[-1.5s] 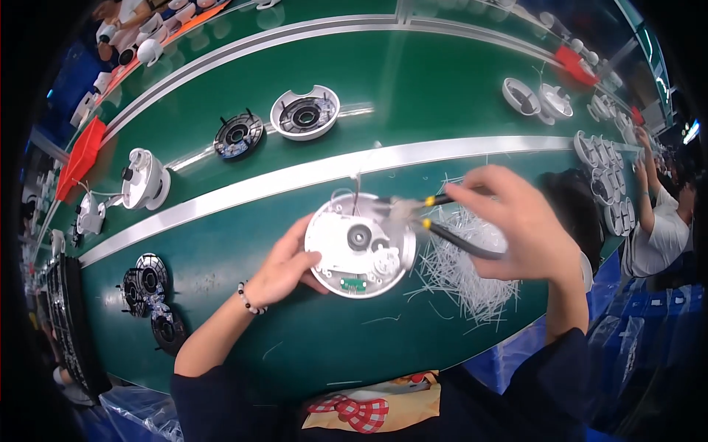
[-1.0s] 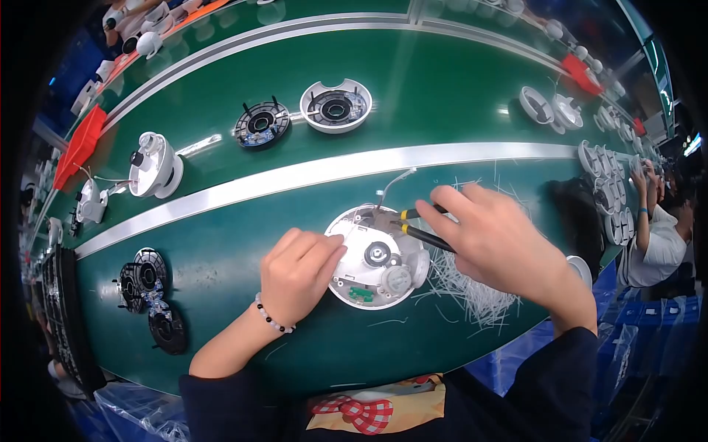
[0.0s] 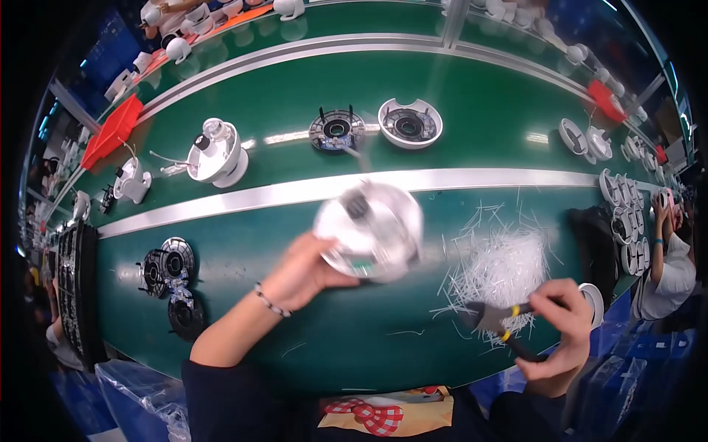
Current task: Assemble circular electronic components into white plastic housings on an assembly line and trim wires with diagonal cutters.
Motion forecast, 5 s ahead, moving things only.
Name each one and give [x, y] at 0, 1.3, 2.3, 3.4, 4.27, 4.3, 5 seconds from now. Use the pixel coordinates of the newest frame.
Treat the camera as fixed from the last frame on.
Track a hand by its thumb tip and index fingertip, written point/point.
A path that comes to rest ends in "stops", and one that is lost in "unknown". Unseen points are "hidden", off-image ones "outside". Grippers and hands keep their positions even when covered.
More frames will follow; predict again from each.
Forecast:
diagonal cutters with black and yellow handles: [507, 324] [292, 341] [292, 341] [292, 341] [292, 341] [292, 341] [230, 343]
white round housing with lens and wires: [368, 230] [282, 94] stops
black disc with circuit board: [336, 130] [336, 166] [249, 220] [210, 273] [192, 272] [192, 271] [151, 186]
white plastic ring cover: [591, 304] [572, 318] [301, 260] [209, 276] [192, 271] [191, 270] [152, 185]
left hand: [336, 229]/[351, 218] [309, 172]/[316, 163] [244, 242]/[234, 225] [188, 241]/[219, 236] [165, 245]/[191, 244] [164, 247]/[191, 245] [158, 173]/[159, 171]
right hand: [523, 361]/[536, 301] [551, 326]/[555, 326] [316, 304]/[312, 234] [211, 318]/[190, 237] [188, 308]/[177, 240] [186, 306]/[177, 239] [222, 375]/[201, 332]

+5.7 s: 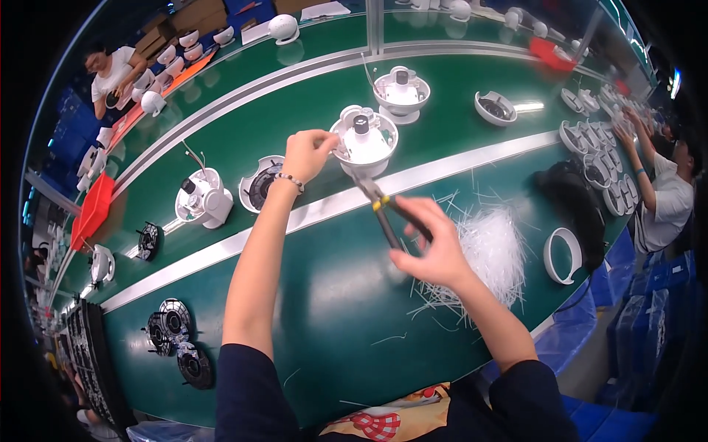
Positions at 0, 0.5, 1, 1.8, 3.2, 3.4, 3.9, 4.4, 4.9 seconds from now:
diagonal cutters with black and yellow handles: [382, 202] [378, 181] [369, 165] [337, 365] [245, 155] [267, 127] [294, 355] [255, 372] [221, 384]
black disc with circuit board: [147, 241] [147, 241] [147, 241] [147, 241] [147, 241] [147, 241] [147, 241] [143, 239] [173, 254]
left hand: [333, 140]/[332, 143] [339, 147]/[340, 140] [340, 134]/[338, 136] [222, 221]/[223, 213] [194, 164]/[196, 162] [161, 169]/[165, 169] [152, 233]/[133, 224] [145, 241]/[147, 237] [174, 260]/[177, 251]
right hand: [396, 254]/[400, 200] [376, 226]/[390, 184] [360, 208]/[375, 170] [331, 394]/[306, 372] [244, 177]/[235, 158] [253, 163]/[234, 130] [263, 396]/[236, 374] outside unknown

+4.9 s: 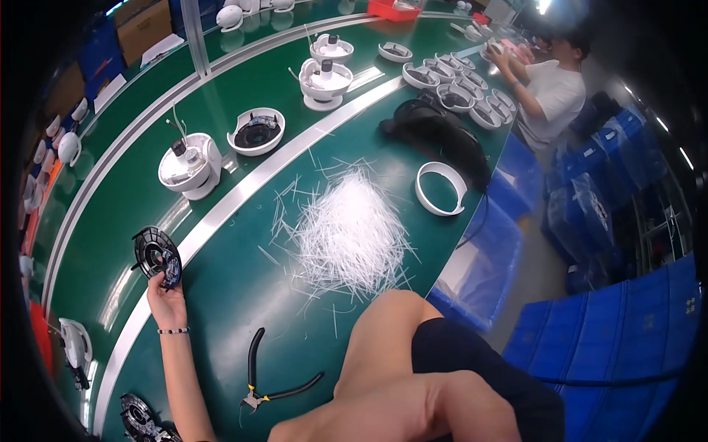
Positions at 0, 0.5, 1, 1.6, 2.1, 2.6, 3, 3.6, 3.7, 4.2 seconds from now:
black disc with circuit board: [157, 257] [167, 265] [157, 302] [156, 305] [166, 340] [162, 345] [159, 351] [158, 361] [159, 365] [154, 351]
white plastic ring cover: [440, 188] [434, 187] [199, 295] [169, 288] [157, 343] [152, 346] [152, 355] [152, 365] [154, 369] [149, 354]
left hand: [158, 273]/[157, 264] [160, 278]/[154, 268] [164, 317]/[150, 300] [165, 325]/[149, 307] [126, 342]/[145, 317] [128, 352]/[137, 332] [120, 363]/[134, 338] [116, 375]/[129, 352] [116, 374]/[131, 355] [120, 367]/[127, 352]
right hand: outside [416, 195]/[429, 190] [243, 298]/[229, 287] [165, 318]/[165, 247] [172, 374]/[130, 306] [162, 383]/[126, 314] [163, 393]/[123, 331] [159, 403]/[121, 346] [160, 404]/[119, 349] [149, 392]/[117, 337]

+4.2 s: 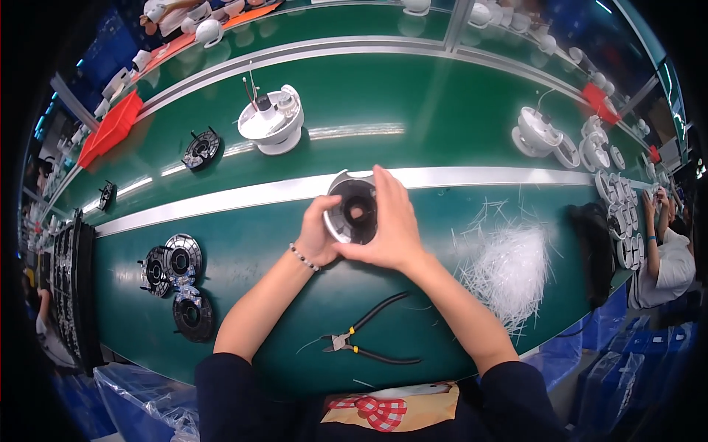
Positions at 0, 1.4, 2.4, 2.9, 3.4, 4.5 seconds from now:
diagonal cutters with black and yellow handles: [354, 340] [298, 85] [327, 93] [357, 102] [311, 352] [317, 341]
black disc with circuit board: [356, 210] [390, 129] stops
white plastic ring cover: [354, 208] [389, 129] stops
white round housing with lens and wires: [271, 120] [271, 120] [271, 120] [271, 120] [343, 114] [196, 148]
black disc with circuit board: [201, 149] [201, 149] [201, 149] [201, 149] [201, 149] [316, 136]
left hand: [340, 190]/[366, 186] [280, 99]/[277, 99] [291, 87]/[290, 88] [316, 129]/[318, 139] [341, 112]/[349, 114] [312, 131]/[301, 127]
right hand: [347, 240]/[386, 166] [328, 87]/[310, 63] [322, 89]/[316, 77] [401, 120]/[373, 82] [347, 360]/[316, 332] [352, 352]/[325, 320]

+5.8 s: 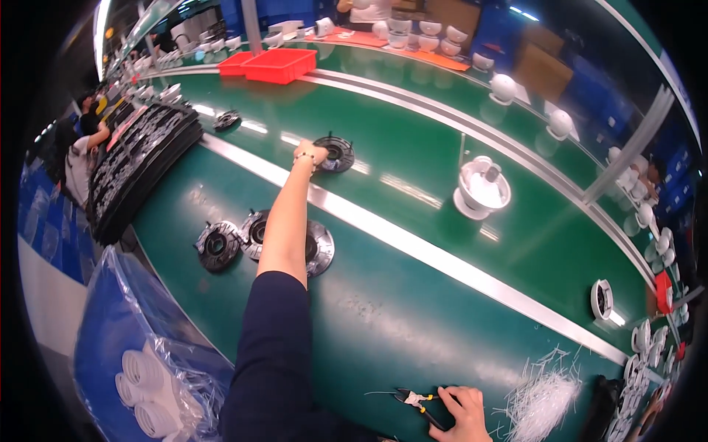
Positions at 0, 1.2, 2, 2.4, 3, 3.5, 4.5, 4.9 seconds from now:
diagonal cutters with black and yellow handles: [426, 403] [432, 382] stops
black disc with circuit board: [332, 154] [244, 199] stops
stack of white plastic rings: hidden [148, 358] [101, 357] [571, 425] [615, 361] [606, 363] [603, 357] [601, 353]
stack of white plastic rings: hidden hidden hidden hidden hidden hidden [179, 426] [215, 440]
left hand: [325, 153]/[314, 147] [155, 363]/[138, 354] [91, 365]/[72, 337] [540, 403]/[555, 362] [598, 351]/[596, 342] [592, 359]/[587, 360] [192, 426]/[191, 429] [211, 341]/[206, 329]
right hand: [439, 425]/[445, 390] [348, 426]/[326, 402] [347, 438]/[331, 422] [585, 386]/[559, 354] [611, 372]/[598, 367] [593, 398]/[583, 392] [434, 394]/[462, 360] [459, 419]/[483, 403]

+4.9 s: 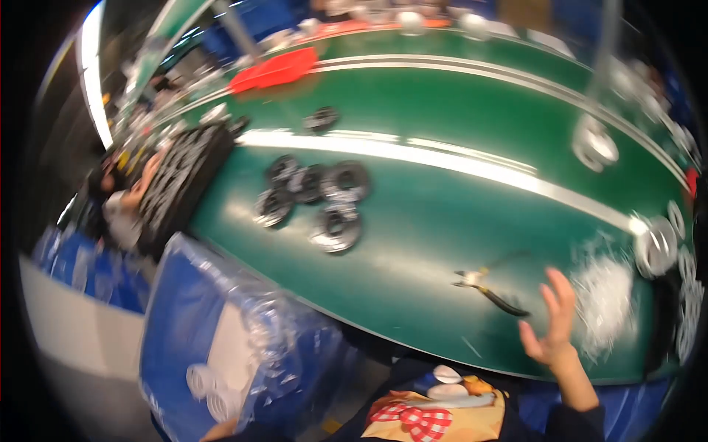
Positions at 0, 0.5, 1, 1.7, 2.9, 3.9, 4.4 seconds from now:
stack of white plastic rings: [281, 424] [390, 410] [631, 246] [654, 314] [642, 288] [639, 289] [636, 290]
stack of white plastic rings: hidden hidden hidden hidden hidden [241, 422] [221, 332]
left hand: [270, 327]/[263, 318] [318, 307]/[308, 286] [609, 270]/[594, 223] [655, 281]/[642, 283] [635, 266]/[630, 256] [269, 404]/[263, 407] [222, 347]/[209, 327]
right hand: [525, 320]/[543, 284] [511, 323]/[525, 296] [563, 364]/[607, 312] [657, 327]/[652, 330] [665, 313]/[674, 310] [407, 358]/[389, 333] [427, 354]/[419, 322]

